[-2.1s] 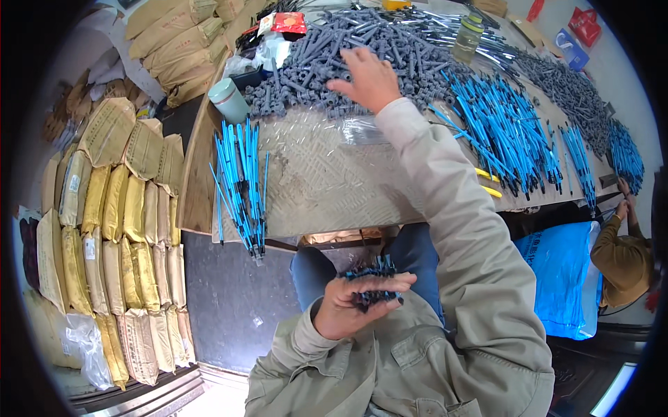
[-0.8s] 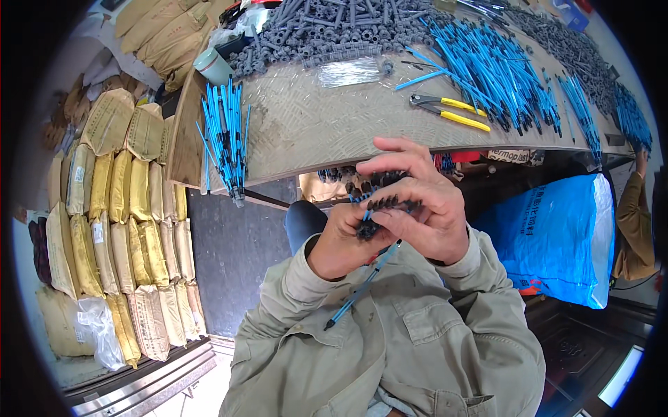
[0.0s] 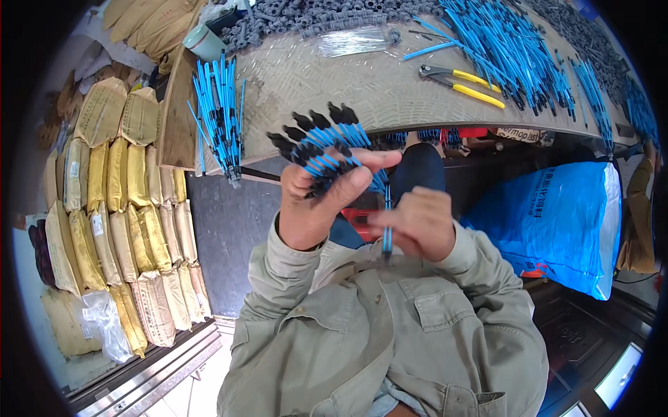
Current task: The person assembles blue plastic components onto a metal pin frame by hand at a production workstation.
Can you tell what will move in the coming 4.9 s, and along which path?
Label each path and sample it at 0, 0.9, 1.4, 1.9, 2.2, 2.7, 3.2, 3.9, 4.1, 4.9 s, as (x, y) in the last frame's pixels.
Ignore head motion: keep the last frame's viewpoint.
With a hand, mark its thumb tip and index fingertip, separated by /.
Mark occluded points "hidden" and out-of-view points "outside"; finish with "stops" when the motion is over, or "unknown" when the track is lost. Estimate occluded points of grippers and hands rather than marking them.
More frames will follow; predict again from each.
bundle of blue ribs with black tips: (332, 162) (311, 146) (287, 242) (336, 142) (332, 132) (333, 123) (333, 125) (330, 121) stops
thin metal wire pin: hidden hidden hidden hidden hidden hidden (365, 100) (345, 102) stops
left hand: (363, 175)/(375, 160) (322, 128)/(330, 98) (343, 207)/(368, 235) (351, 163)/(362, 150) (354, 151)/(361, 134) (342, 134)/(356, 119) (333, 130)/(354, 119) (334, 130)/(351, 118) (335, 131)/(351, 119) (329, 124)/(352, 113)
right hand: (380, 230)/(376, 217) (351, 168)/(309, 180) (390, 211)/(326, 187) (388, 37)/(366, 43) (346, 34)/(349, 36) (354, 16)/(351, 18) (394, 107)/(371, 91) (383, 107)/(360, 93) (377, 110)/(355, 94) (380, 100)/(362, 90)

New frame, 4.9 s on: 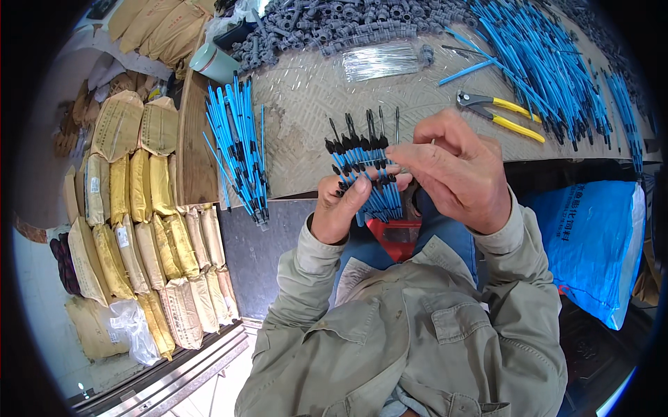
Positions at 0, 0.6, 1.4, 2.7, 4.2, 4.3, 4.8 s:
thin metal wire pin: (380, 161) (372, 161) (367, 165) (362, 169) (369, 164) (366, 159) (361, 161)
left hand: (363, 181)/(388, 162) (365, 178)/(384, 170) (346, 182)/(373, 160) (326, 184)/(357, 151) (394, 194)/(398, 175) (394, 188)/(400, 175) (391, 188)/(396, 177)
right hand: (420, 157)/(401, 150) (409, 168)/(393, 153) (406, 169)/(390, 155) (409, 178)/(395, 160) (379, 52)/(383, 53) (381, 52)/(385, 53) (390, 61)/(383, 66)

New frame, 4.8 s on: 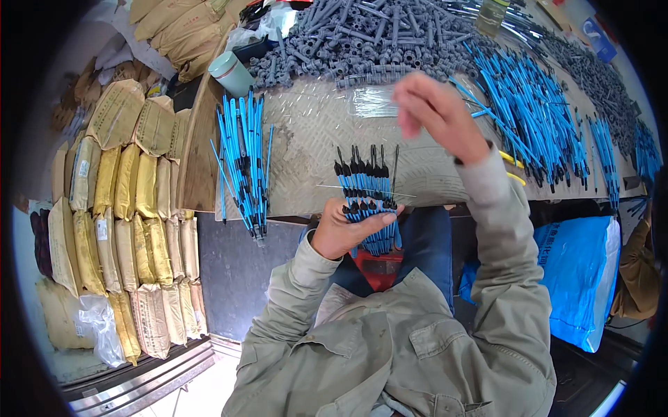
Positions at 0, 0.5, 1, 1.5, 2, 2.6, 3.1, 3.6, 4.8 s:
bundle of blue ribs with black tips: (367, 198) (369, 197) (367, 197) (369, 198) (370, 196) (370, 197) (368, 200) (367, 203) (360, 210)
thin metal wire pin: (365, 191) (354, 192) (353, 191) (356, 192) (362, 194) (362, 197) (358, 201) (357, 208) (356, 224)
thin metal wire pin: hidden (408, 164) (400, 164) (396, 165) (393, 166) (380, 167) (374, 171) (371, 175) hidden
left hand: (390, 218)/(395, 209) (389, 219)/(394, 208) (388, 219)/(394, 208) (390, 220)/(395, 212) (390, 220)/(396, 210) (391, 224)/(397, 214) (387, 226)/(394, 204) (389, 229)/(395, 211) (383, 242)/(391, 228)
right hand: (404, 105)/(397, 108) (427, 174)/(421, 165) (425, 173)/(418, 163) (423, 170)/(417, 164) (406, 177)/(401, 164) (398, 179)/(377, 164) (392, 181)/(378, 168) (385, 180)/(374, 168) (373, 197)/(362, 184)

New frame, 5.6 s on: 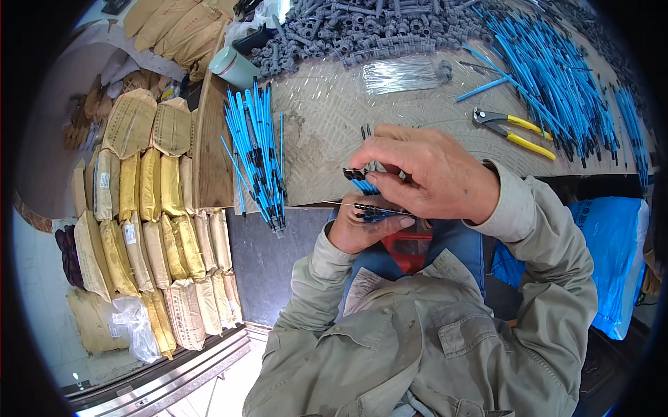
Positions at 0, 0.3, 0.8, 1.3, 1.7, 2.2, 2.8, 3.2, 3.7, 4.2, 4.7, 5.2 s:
bundle of blue ribs with black tips: (374, 193) (378, 191) (401, 182) (403, 188) (397, 220) (397, 214) (400, 215) stops
thin metal wire pin: (372, 207) (380, 210) (403, 195) (408, 213) (398, 270) (408, 241) (405, 221) (410, 245) (412, 248) (410, 251) (408, 255) (406, 258)
thin metal wire pin: hidden hidden (400, 168) (404, 214) (406, 248) (410, 223) (407, 209) (409, 232) (412, 237) (409, 241) (407, 245) (405, 249)
thin metal wire pin: hidden hidden hidden hidden hidden hidden hidden hidden (398, 62) (417, 128) (413, 129) (404, 127)
left hand: (406, 224)/(410, 207) (409, 225)/(415, 210) (421, 218)/(429, 201) (419, 227)/(431, 209) (403, 230)/(423, 212) (391, 275)/(407, 224) (380, 232)/(402, 176) (388, 199)/(414, 172) (390, 199)/(414, 171) unknown
right hand: (380, 178)/(368, 165) (381, 180)/(374, 168) (445, 178)/(450, 179) (419, 190)/(390, 153) (407, 205)/(379, 172) (401, 192)/(378, 157) (399, 154)/(383, 131) (398, 64)/(398, 62) (408, 64)/(404, 63) (439, 132)/(431, 129) (435, 131)/(427, 128) (425, 125)/(420, 123)

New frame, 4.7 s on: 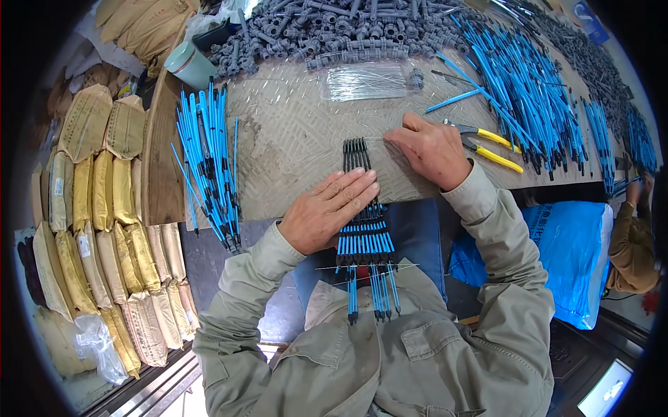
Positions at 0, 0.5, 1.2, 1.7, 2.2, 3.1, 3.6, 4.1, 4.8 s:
bundle of blue ribs with black tips: (366, 233) (366, 234) (370, 233) (372, 232) (367, 235) (367, 216) (448, 248) (434, 265) (441, 258)
thin metal wire pin: (372, 271) (370, 275) (372, 263) (373, 256) (368, 253) (359, 249) (405, 236) (453, 221) (450, 232)
thin metal wire pin: (371, 261) (369, 265) (375, 254) (380, 245) (382, 225) (385, 185) (420, 209) (451, 231) (448, 226)
right hand: (401, 142)/(393, 138) (391, 135)/(385, 133) (395, 137)/(397, 134) (431, 268)/(426, 249) (370, 258)/(369, 250) (356, 231)/(348, 183) (442, 260)/(427, 231) (424, 257)/(413, 241) (428, 256)/(416, 243)

